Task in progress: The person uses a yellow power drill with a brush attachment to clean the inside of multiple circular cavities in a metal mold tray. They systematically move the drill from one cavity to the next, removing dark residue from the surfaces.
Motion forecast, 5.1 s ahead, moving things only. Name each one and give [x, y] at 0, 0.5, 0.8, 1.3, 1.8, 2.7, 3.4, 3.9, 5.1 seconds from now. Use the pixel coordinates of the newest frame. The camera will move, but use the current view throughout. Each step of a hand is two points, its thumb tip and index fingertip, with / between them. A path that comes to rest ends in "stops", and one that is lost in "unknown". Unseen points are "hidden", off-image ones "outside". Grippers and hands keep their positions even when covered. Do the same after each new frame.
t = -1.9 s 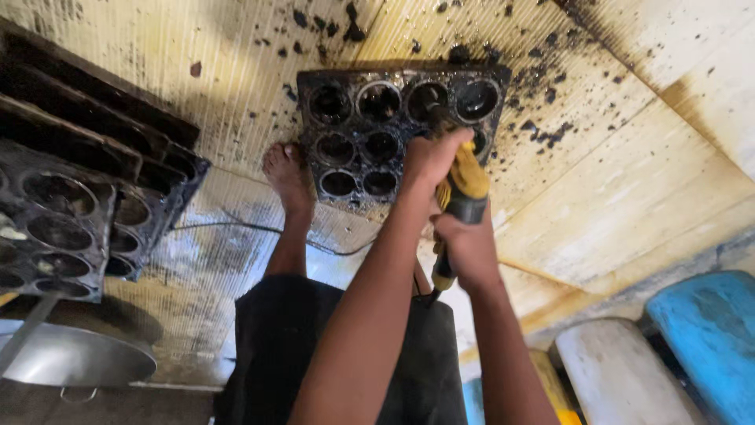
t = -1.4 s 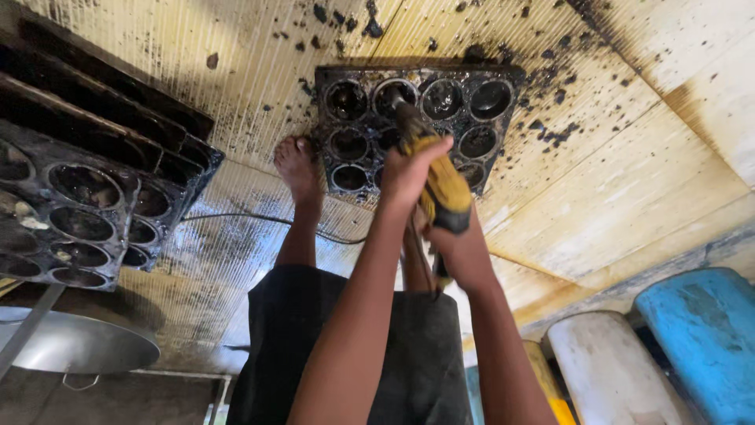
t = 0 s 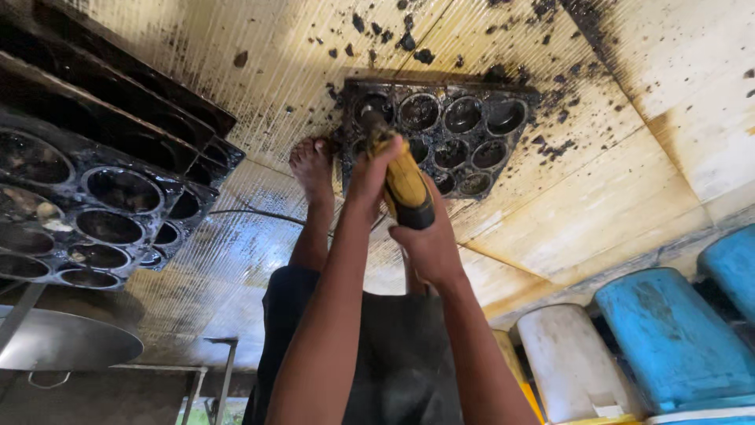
yellow power drill: [403, 183] [411, 193] [420, 185] [421, 194] [436, 177] [579, 298] [510, 254] [505, 254] [502, 250]
dark metal mold tray: [73, 213] [73, 213] [73, 213] [73, 213] [73, 213] [397, 188] [448, 174] stops
left hand: [398, 139]/[405, 147] [419, 149]/[413, 154] [422, 140]/[412, 151] [431, 152]/[418, 165] [190, 239]/[212, 228] [374, 235]/[375, 234] [504, 225]/[495, 223] [511, 220]/[495, 219] [509, 215]/[492, 217]
right hand: [394, 233]/[416, 176] [388, 231]/[404, 204] [397, 220]/[404, 208] [396, 225]/[398, 215] [432, 215]/[432, 201] [584, 328]/[565, 301] [498, 287]/[509, 259] [490, 287]/[499, 267] [488, 280]/[490, 269]

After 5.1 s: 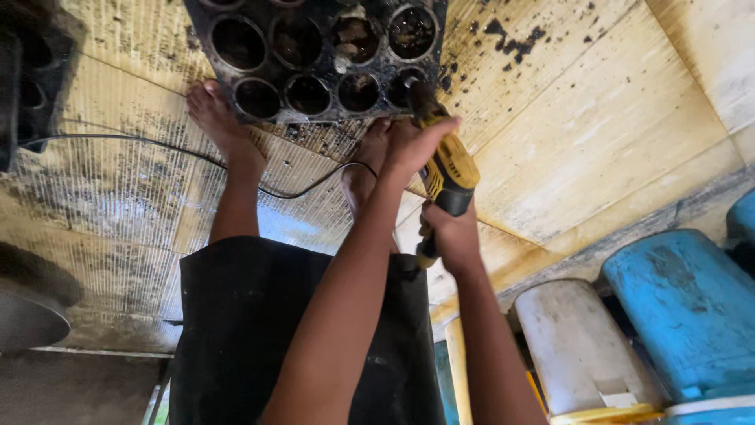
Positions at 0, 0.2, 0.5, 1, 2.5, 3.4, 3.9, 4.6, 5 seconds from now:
yellow power drill: [448, 169] [451, 173] [397, 187] [393, 177] [356, 177] [311, 165] [308, 170] [311, 166] [301, 93]
left hand: [455, 118]/[438, 132] [457, 123]/[440, 135] [399, 146]/[389, 121] [407, 135]/[403, 140] [360, 132]/[362, 139] [304, 122]/[317, 127] [322, 125]/[322, 137] [317, 121]/[320, 136] [309, 32]/[314, 44]
right hand: [429, 208]/[433, 194] [428, 216]/[432, 204] [389, 237]/[421, 187] [363, 217]/[396, 170] [328, 219]/[353, 190] [293, 223]/[325, 162] [278, 209]/[310, 156] [273, 207]/[304, 176] [253, 148]/[317, 70]

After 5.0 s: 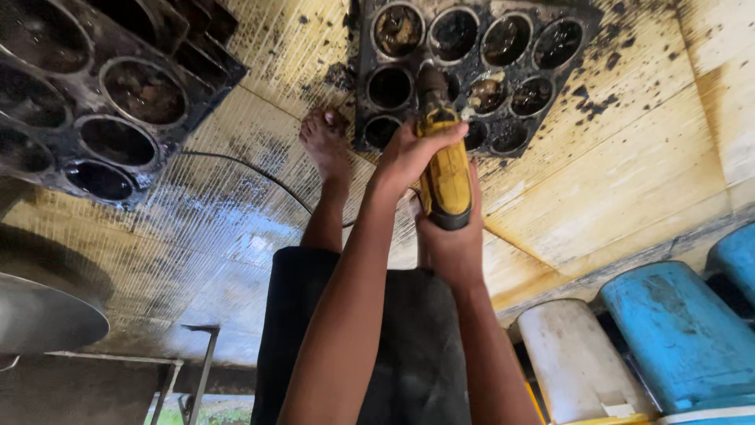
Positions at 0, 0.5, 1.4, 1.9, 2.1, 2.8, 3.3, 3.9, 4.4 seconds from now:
yellow power drill: [446, 171] [422, 167] [418, 173] [416, 180] [446, 195] [473, 173] [507, 184] [529, 175] [517, 182]
left hand: [462, 128]/[446, 127] [436, 130]/[435, 134] [423, 131]/[413, 142] [425, 136]/[408, 149] [456, 153]/[449, 156] [488, 132]/[476, 139] [522, 144]/[513, 151] [545, 135]/[522, 147] [534, 144]/[517, 153]
right hand: [415, 216]/[465, 157] [398, 216]/[431, 162] [399, 208]/[420, 175] [392, 222]/[413, 189] [421, 236]/[446, 190] [455, 209]/[467, 174] [489, 232]/[527, 178] [503, 210]/[507, 197] [496, 219]/[504, 197]

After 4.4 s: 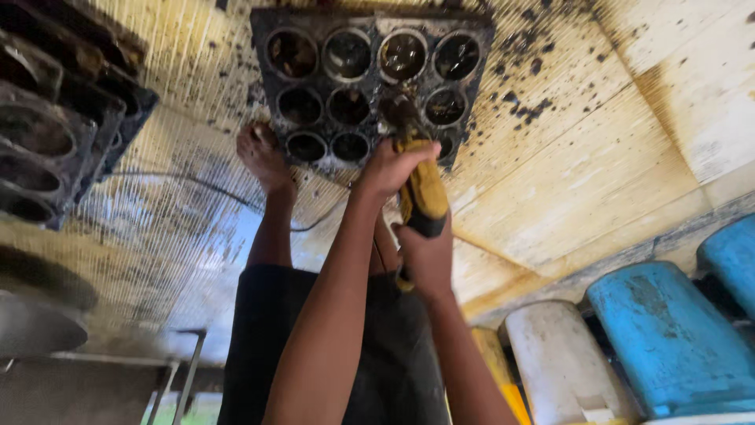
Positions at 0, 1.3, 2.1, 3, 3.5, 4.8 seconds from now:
yellow power drill: [422, 189] [488, 179] [509, 148] [508, 145] [507, 147] [460, 139]
left hand: [436, 150]/[428, 159] [500, 145]/[484, 156] [525, 99]/[505, 112] [525, 87]/[508, 101] [522, 94]/[502, 111] [462, 91]/[442, 107]
right hand: [398, 229]/[411, 205] [464, 220]/[466, 211] [484, 185]/[495, 164] [488, 184]/[497, 164] [483, 185]/[494, 165] [432, 181]/[433, 166]

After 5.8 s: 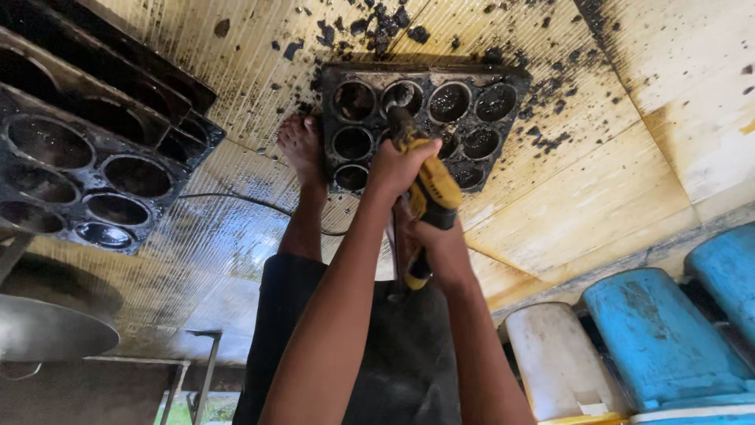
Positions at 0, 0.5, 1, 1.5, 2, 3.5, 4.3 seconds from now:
yellow power drill: [432, 184] [422, 181] [381, 185] [392, 188] [393, 182] [575, 311] [488, 255]
dark metal mold tray: [73, 177] [73, 177] [73, 177] [73, 177] [73, 177] [426, 147] [424, 153]
left hand: [439, 144]/[430, 150] [427, 148]/[425, 149] [388, 150]/[387, 156] [403, 148]/[396, 156] [403, 145]/[393, 154] [372, 186]/[346, 193] [364, 171]/[329, 168]
right hand: [412, 222]/[416, 198] [401, 231]/[407, 196] [359, 234]/[380, 194] [370, 227]/[392, 204] [366, 224]/[372, 213] [577, 350]/[558, 319] [477, 292]/[487, 267]

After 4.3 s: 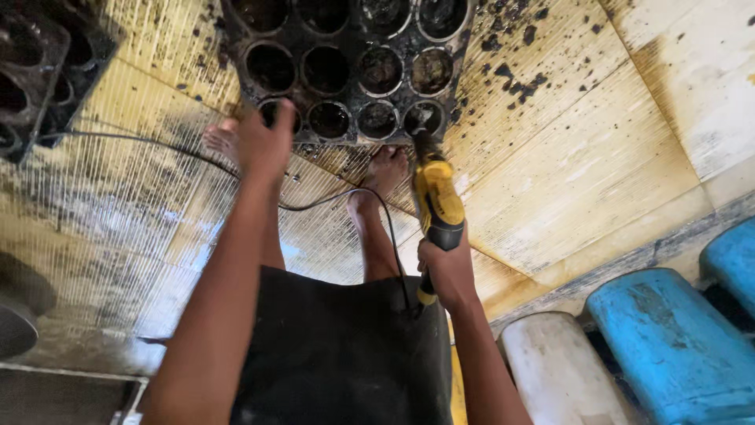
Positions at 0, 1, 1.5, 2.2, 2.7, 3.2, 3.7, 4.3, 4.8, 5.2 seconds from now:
yellow power drill: [438, 201] [419, 216] [392, 207] [396, 205] [335, 203] [345, 203] [335, 199] [318, 210] [296, 190] [295, 186]
left hand: [287, 103]/[250, 105] [432, 176]/[419, 179] [409, 165]/[402, 172] [406, 165]/[394, 171] [338, 164]/[343, 171] [356, 167]/[350, 173] [344, 158]/[346, 168] [325, 171]/[332, 178] [302, 144]/[311, 153] [304, 143]/[311, 154]
right hand: [424, 247]/[438, 219] [396, 260]/[416, 230] [368, 240]/[382, 217] [373, 233]/[379, 217] [308, 253]/[350, 194] [312, 240]/[353, 203] [308, 243]/[344, 198] [285, 256]/[319, 208] [266, 235]/[305, 177] [255, 224]/[293, 175]

